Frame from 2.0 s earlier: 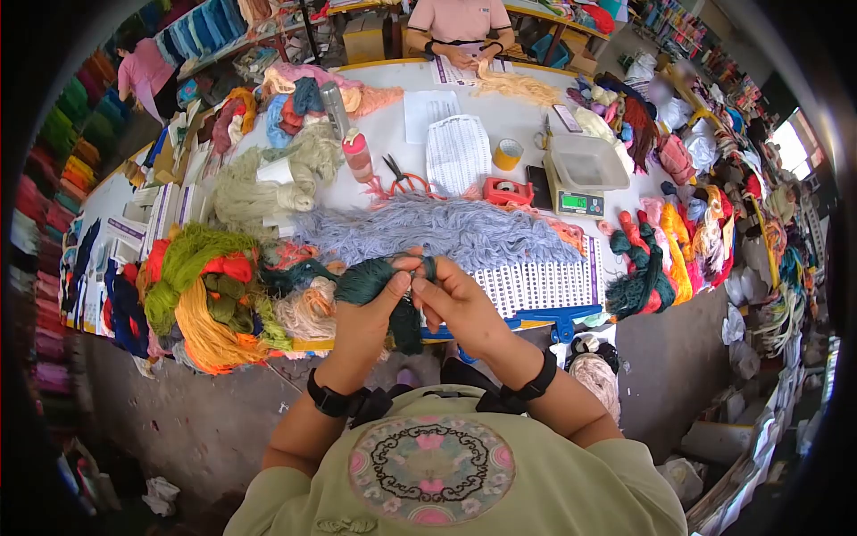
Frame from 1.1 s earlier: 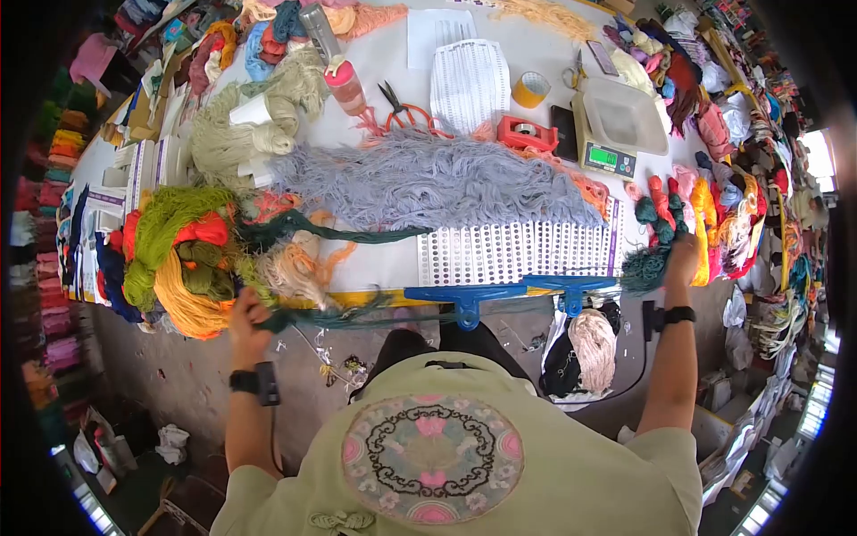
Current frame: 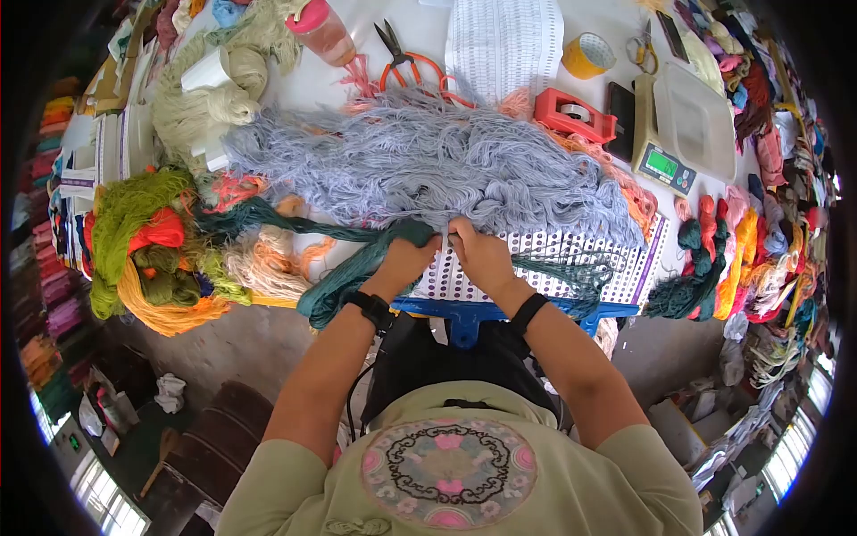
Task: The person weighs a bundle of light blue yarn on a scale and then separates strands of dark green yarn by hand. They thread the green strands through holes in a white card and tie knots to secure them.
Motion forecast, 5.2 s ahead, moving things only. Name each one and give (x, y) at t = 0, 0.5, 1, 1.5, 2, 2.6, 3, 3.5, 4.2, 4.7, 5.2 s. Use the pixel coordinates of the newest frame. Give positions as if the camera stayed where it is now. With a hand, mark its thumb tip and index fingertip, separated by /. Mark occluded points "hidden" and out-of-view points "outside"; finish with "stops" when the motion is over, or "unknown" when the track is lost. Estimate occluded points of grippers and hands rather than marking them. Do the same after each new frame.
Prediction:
dark green yarn bundle: (368, 260) (371, 258) (343, 226) (344, 233) (351, 256) (377, 255) (278, 281) (262, 292) (246, 437) (221, 444) (218, 446)
left hand: (436, 246)/(435, 244) (438, 241)/(433, 258) (388, 228)/(387, 225) (387, 222)/(388, 223) (414, 227)/(420, 233) (435, 248)/(431, 256) (237, 227)/(244, 241) (287, 278)/(309, 286) (261, 480)/(309, 428) (227, 475)/(269, 445) (243, 472)/(237, 421)
right hand: (454, 239)/(455, 230) (451, 238)/(455, 230) (450, 241)/(453, 225) (452, 241)/(452, 230) (452, 241)/(450, 233) (447, 252)/(450, 235) (445, 249)/(452, 232) (432, 256)/(441, 239) (302, 450)/(302, 435) (280, 461)/(277, 448) (281, 476)/(271, 459)

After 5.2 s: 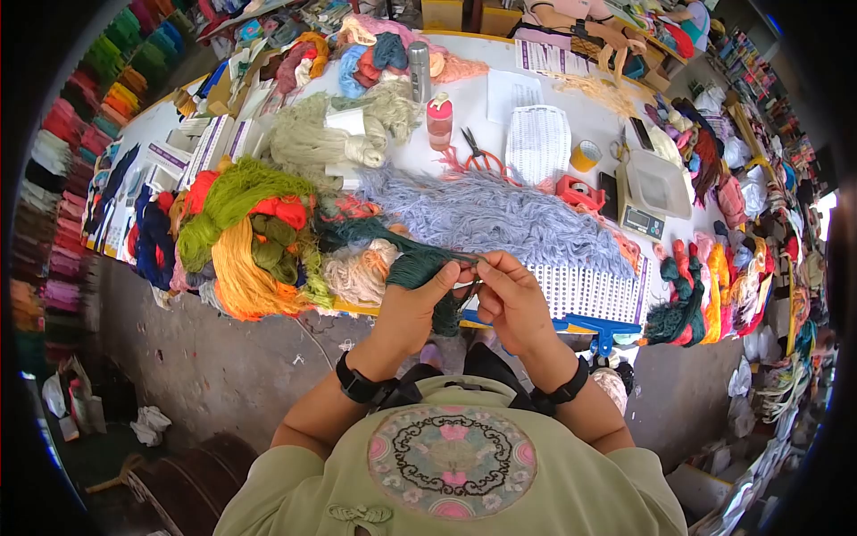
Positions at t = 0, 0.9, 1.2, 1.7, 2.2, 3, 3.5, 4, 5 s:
dark green yarn bundle: (415, 269) (421, 266) (432, 272) (435, 274) (441, 277) (445, 277) (445, 275) (434, 268) (421, 294)
left hand: (453, 266)/(450, 243) (440, 249)/(468, 247) (457, 258)/(491, 266) (467, 264)/(490, 261) (470, 266)/(492, 266) (476, 275)/(497, 271) (474, 272)/(494, 269) (463, 263)/(484, 255) (446, 287)/(472, 295)
right hand: (484, 265)/(472, 264) (487, 268)/(481, 267) (478, 280)/(470, 274) (487, 283)/(482, 279) (494, 283)/(485, 272) (483, 285)/(476, 274) (484, 284)/(476, 271) (482, 276)/(474, 269) (480, 315)/(477, 301)

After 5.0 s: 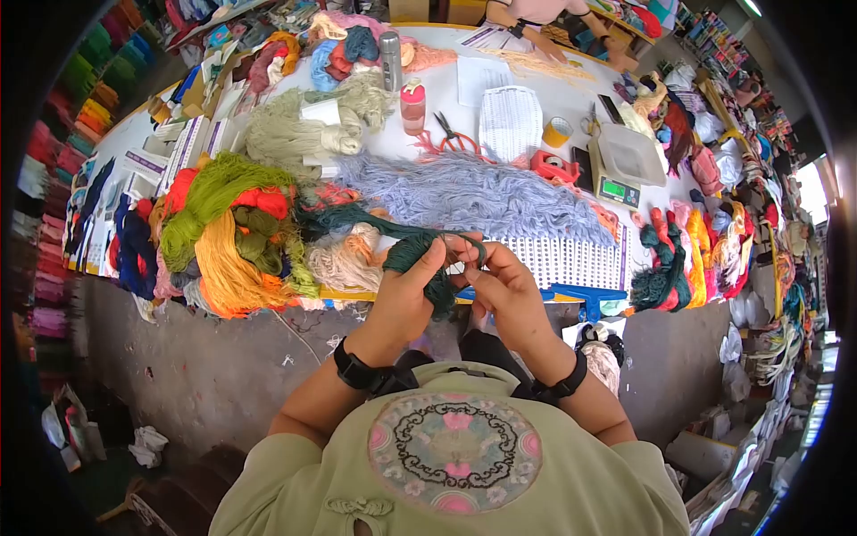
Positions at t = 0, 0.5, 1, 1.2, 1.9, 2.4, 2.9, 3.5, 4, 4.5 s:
dark green yarn bundle: (411, 252) (474, 262) (566, 272) (571, 277) (498, 229) (478, 220) (487, 221) (501, 227) (497, 227) (485, 225)
left hand: (436, 240)/(462, 247) (511, 247)/(531, 249) (603, 267)/(599, 258) (605, 269)/(600, 264) (542, 225)/(542, 220) (514, 209)/(527, 204) (512, 198)/(539, 198) (537, 214)/(545, 207) (536, 216)/(533, 211) (522, 214)/(531, 211)
right hand: (471, 269)/(467, 256) (545, 258)/(531, 259) (610, 277)/(599, 273) (614, 277)/(604, 273) (573, 216)/(557, 215) (518, 225)/(515, 221) (533, 221)/(524, 212) (550, 229)/(537, 220) (559, 221)/(541, 218) (527, 234)/(517, 225)

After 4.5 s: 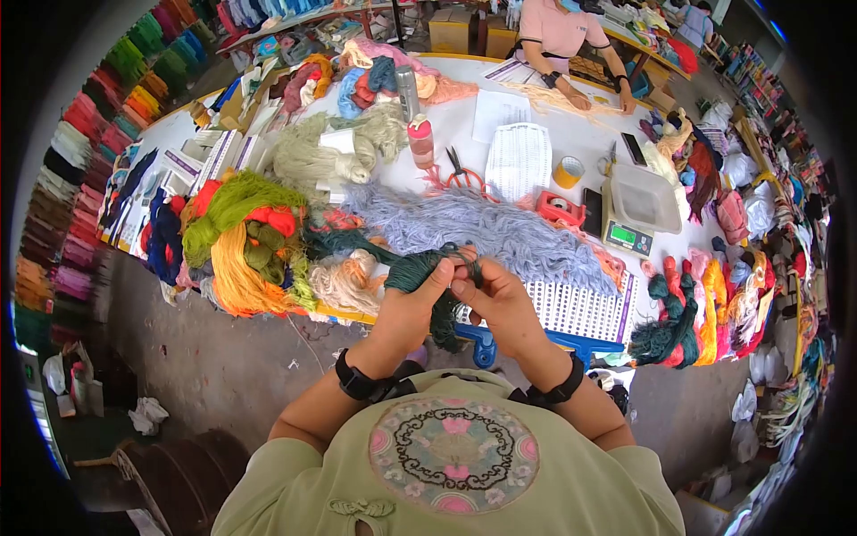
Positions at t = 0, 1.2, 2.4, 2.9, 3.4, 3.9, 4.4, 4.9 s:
dark green yarn bundle: (414, 269) (378, 264) (320, 261) (405, 269) (408, 274) (416, 269) (412, 269) (416, 257)
left hand: (446, 263)/(463, 259) (407, 281)/(415, 281) (252, 200)/(258, 200) (479, 272)/(481, 278) (487, 282)/(482, 282) (484, 279)/(482, 284) (467, 272)/(463, 276) (475, 261)/(476, 266)
right hand: (458, 281)/(453, 272) (414, 287)/(416, 295) (676, 314)/(677, 318) (500, 277)/(499, 282) (500, 274)/(501, 275) stops

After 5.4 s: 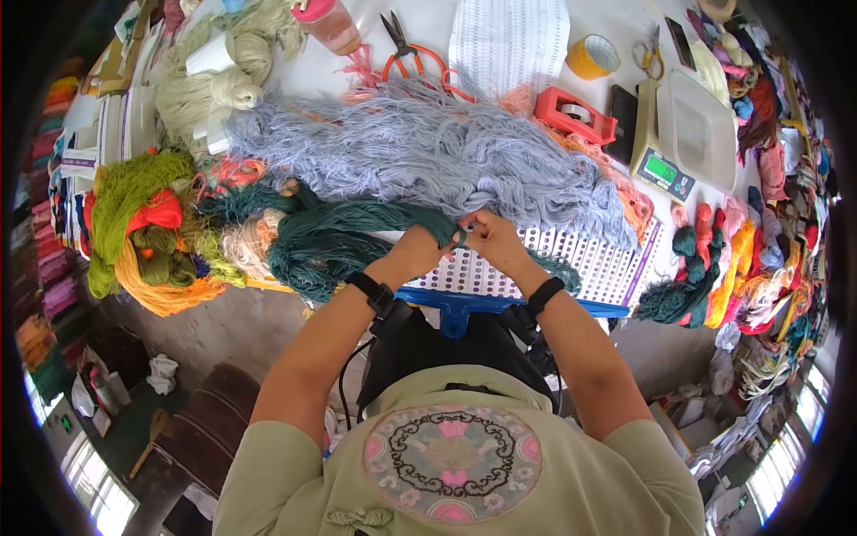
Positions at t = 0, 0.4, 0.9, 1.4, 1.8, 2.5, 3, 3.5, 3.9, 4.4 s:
dark green yarn bundle: (337, 239) (335, 227) (292, 210) (323, 218) (316, 215) (317, 219) (317, 221) (274, 265) (219, 392) (205, 416)
left hand: (453, 238)/(453, 239) (407, 217)/(408, 235) (224, 165)/(238, 176) (381, 230)/(381, 249) (381, 228)/(382, 248) (382, 227)/(381, 248) (383, 232)/(384, 249) (303, 266)/(329, 268) (216, 444)/(286, 389) (223, 457)/(269, 421)

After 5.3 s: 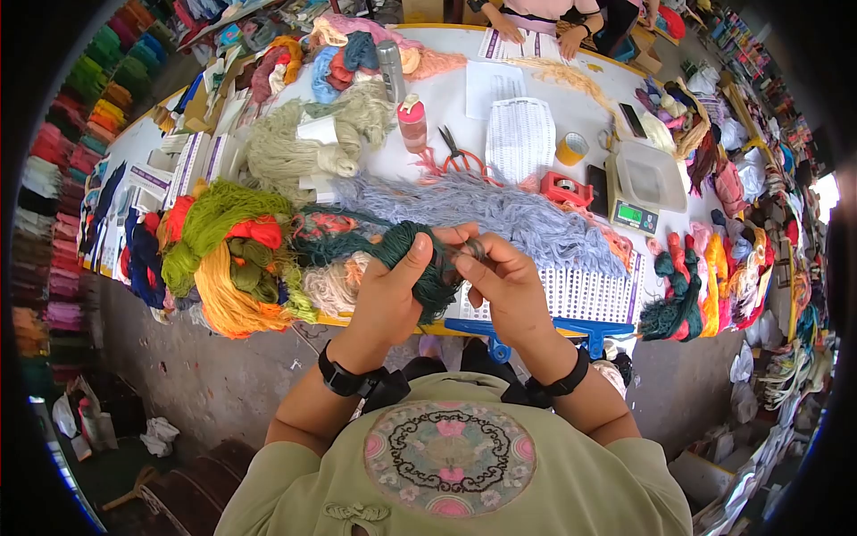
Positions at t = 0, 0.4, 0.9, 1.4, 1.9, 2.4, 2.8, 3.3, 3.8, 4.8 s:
dark green yarn bundle: (403, 245) (391, 244) (378, 237) (382, 241) (401, 249) (379, 258) (419, 260) (352, 275) (431, 266) (434, 267)
left hand: (419, 233)/(461, 236) (415, 235)/(445, 231) (406, 227)/(430, 227) (415, 236)/(429, 233) (408, 222)/(420, 235) (261, 234)/(264, 232) (374, 223)/(381, 228) (233, 249)/(237, 256) (500, 269)/(497, 273) (501, 272)/(495, 279)
right hand: (461, 262)/(457, 258) (449, 249)/(442, 238) (453, 239)/(443, 235) (446, 246)/(434, 235) (473, 274)/(471, 275) (670, 264)/(667, 270) (631, 252)/(628, 255) (693, 262)/(695, 263) (519, 267)/(521, 266) (513, 269)/(518, 264)

